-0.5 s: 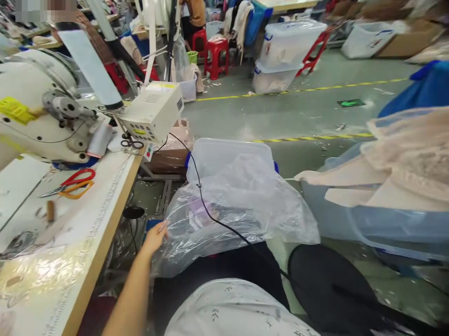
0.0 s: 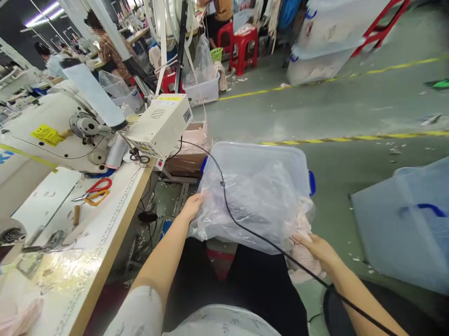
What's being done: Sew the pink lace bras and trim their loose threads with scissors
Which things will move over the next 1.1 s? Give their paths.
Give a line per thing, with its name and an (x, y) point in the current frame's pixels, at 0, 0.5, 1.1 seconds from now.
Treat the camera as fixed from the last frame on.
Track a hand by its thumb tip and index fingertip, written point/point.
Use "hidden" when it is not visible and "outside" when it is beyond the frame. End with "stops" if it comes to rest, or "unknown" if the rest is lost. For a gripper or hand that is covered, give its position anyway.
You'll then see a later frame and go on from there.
pink lace bra: hidden (312, 224) (285, 216)
clear plastic bag: (249, 205) (262, 185) (257, 187)
left hand: (207, 199)/(208, 196) (218, 162)/(220, 164) (209, 193)/(206, 187)

